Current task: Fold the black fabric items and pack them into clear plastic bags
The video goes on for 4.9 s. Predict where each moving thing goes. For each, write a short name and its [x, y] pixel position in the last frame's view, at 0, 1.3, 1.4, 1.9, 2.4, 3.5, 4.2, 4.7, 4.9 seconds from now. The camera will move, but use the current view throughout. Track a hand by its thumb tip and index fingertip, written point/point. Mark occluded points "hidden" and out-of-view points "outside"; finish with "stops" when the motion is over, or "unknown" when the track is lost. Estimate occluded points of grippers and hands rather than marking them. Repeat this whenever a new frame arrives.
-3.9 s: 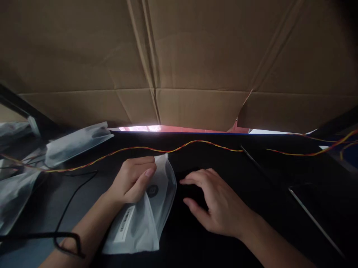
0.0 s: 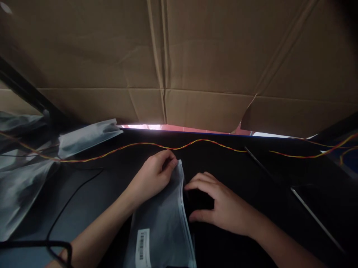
translucent plastic zip bag with barcode label: [161, 220] [175, 225] [164, 223] [138, 209] [81, 204] [81, 204] [81, 204] [105, 217] [159, 223]
black fabric item: [159, 220] [167, 222] [157, 219] [134, 208] [78, 201] [78, 201] [95, 205] [105, 208] [151, 203]
left hand: [176, 159]/[174, 167] [184, 166]/[180, 175] [173, 154]/[171, 161] [159, 228]/[167, 199] [165, 242]/[182, 215] [196, 181]/[197, 160] [161, 183]/[159, 151] [163, 242]/[163, 203] [188, 235]/[194, 192]
right hand: [186, 218]/[183, 193] [187, 205]/[199, 214] [182, 247]/[194, 252] [193, 188]/[213, 205] [197, 180]/[211, 197] [196, 191]/[196, 162] stops

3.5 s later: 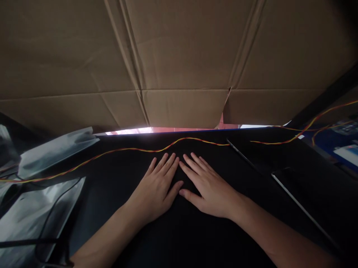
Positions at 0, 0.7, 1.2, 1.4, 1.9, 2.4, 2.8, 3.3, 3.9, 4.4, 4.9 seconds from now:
translucent plastic zip bag with barcode label: [38, 222] [38, 222] [58, 240] [108, 236] [161, 205] [159, 200] [171, 187] [168, 188] [182, 213] [171, 212] [164, 211]
black fabric item: [45, 220] [62, 226] [73, 230] [122, 215] [162, 197] [162, 193] [172, 183] [169, 189] [183, 206] [177, 200] [174, 201]
left hand: [180, 182]/[180, 160] [138, 191]/[133, 156] [147, 255]/[143, 212] [169, 243]/[170, 195] [181, 186]/[185, 163] [155, 159]/[174, 156] [171, 211]/[154, 212] [155, 211]/[147, 233] [181, 233]/[161, 249] [172, 182]/[165, 190] [173, 190]/[174, 162]
right hand: [179, 192]/[179, 163] [179, 193]/[179, 164] [179, 194]/[178, 164] [179, 195]/[179, 164] [181, 208]/[181, 202] [167, 227]/[167, 230] [185, 205]/[177, 204] [187, 185]/[182, 187] [199, 166]/[192, 164] [182, 200]/[178, 183] [181, 232]/[170, 209]

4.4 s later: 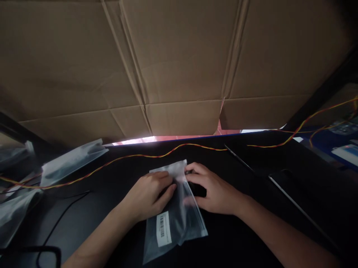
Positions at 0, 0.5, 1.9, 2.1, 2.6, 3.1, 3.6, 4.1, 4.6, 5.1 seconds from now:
translucent plastic zip bag with barcode label: [172, 210] [167, 210] [88, 198] [92, 197] stops
black fabric item: [179, 203] [177, 204] [184, 192] [178, 192] [181, 180] [181, 177] [179, 182] [182, 193] [179, 198] [184, 205]
left hand: [174, 185]/[168, 194] [175, 193]/[175, 167] [144, 176]/[133, 187] [163, 176]/[157, 188] [166, 189]/[158, 188] [146, 184]/[150, 188] [161, 200]/[161, 198] [159, 187]/[166, 171] [156, 176]/[160, 177] [157, 224]/[169, 173]
right hand: [183, 202]/[179, 186] [183, 232]/[173, 211] [186, 213]/[176, 189] [191, 194]/[179, 187] [207, 158]/[202, 156] [212, 162]/[224, 175] [195, 186]/[191, 182] [203, 229]/[212, 228] [201, 241]/[197, 232] outside

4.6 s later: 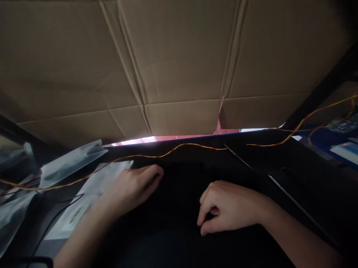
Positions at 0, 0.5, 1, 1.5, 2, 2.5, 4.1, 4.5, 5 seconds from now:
black fabric item: [179, 197] [185, 204] [187, 200] [181, 200] [186, 200] [181, 197] [180, 193] [189, 189] [192, 188]
left hand: [156, 176]/[160, 177] [158, 224]/[169, 173] [173, 206]/[173, 179] [163, 180]/[164, 167] [169, 231]/[162, 212] [168, 182]/[167, 178] unknown
right hand: [201, 240]/[197, 232] outside [205, 172]/[202, 154] [204, 178]/[195, 172] [201, 183]/[194, 180] [198, 189]/[189, 175] [220, 194]/[216, 198] [213, 185]/[216, 182] [224, 194]/[224, 172]

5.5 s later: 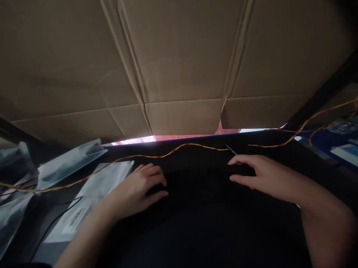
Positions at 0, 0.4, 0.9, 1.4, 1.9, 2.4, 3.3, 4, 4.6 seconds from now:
translucent plastic zip bag with barcode label: [91, 199] [91, 199] [91, 199] [91, 199] [91, 199] [91, 199] [102, 207] [159, 182] [163, 209]
black fabric item: [193, 185] [172, 186] [178, 183] [190, 182] [188, 187] [173, 191] [188, 204] stops
left hand: [165, 191]/[166, 190] [164, 190]/[166, 190] [160, 188]/[170, 183] [175, 201]/[188, 203] [168, 188]/[179, 188] [161, 173]/[166, 174] [127, 181]/[110, 180] [157, 171]/[149, 143] [176, 182]/[170, 155]
right hand: [230, 177]/[229, 170] [186, 187]/[180, 167] [194, 181]/[189, 184] [197, 180]/[209, 177] [206, 179]/[208, 173] [183, 191]/[186, 177] [198, 169]/[197, 175] [183, 193]/[183, 193] [181, 196]/[171, 194]

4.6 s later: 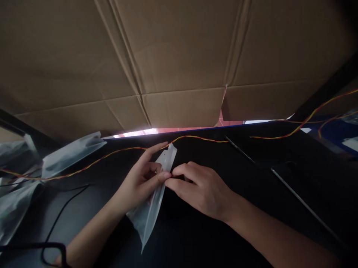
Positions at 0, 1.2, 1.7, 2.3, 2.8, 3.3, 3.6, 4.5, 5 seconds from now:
translucent plastic zip bag with barcode label: [152, 197] [134, 196] [135, 203] [146, 211] [153, 202] [165, 205] [157, 213] [170, 208] [175, 217]
black fabric item: [179, 199] [184, 199] [188, 170] [165, 195] [161, 195] [165, 202] [161, 209] [175, 204] [177, 214]
left hand: [169, 172]/[165, 146] [133, 155]/[122, 178] [151, 158]/[136, 176] [157, 165]/[154, 186] [168, 178]/[177, 170] [185, 201]/[194, 171] [174, 196]/[188, 174] [174, 185]/[183, 166] [178, 182]/[179, 164]
right hand: [174, 186]/[164, 184] [179, 214]/[169, 190] [193, 168]/[182, 158] [165, 222]/[158, 212] [163, 228]/[158, 216] [162, 216]/[158, 208] [170, 234]/[163, 223] [183, 199]/[178, 197] [185, 166]/[187, 170]

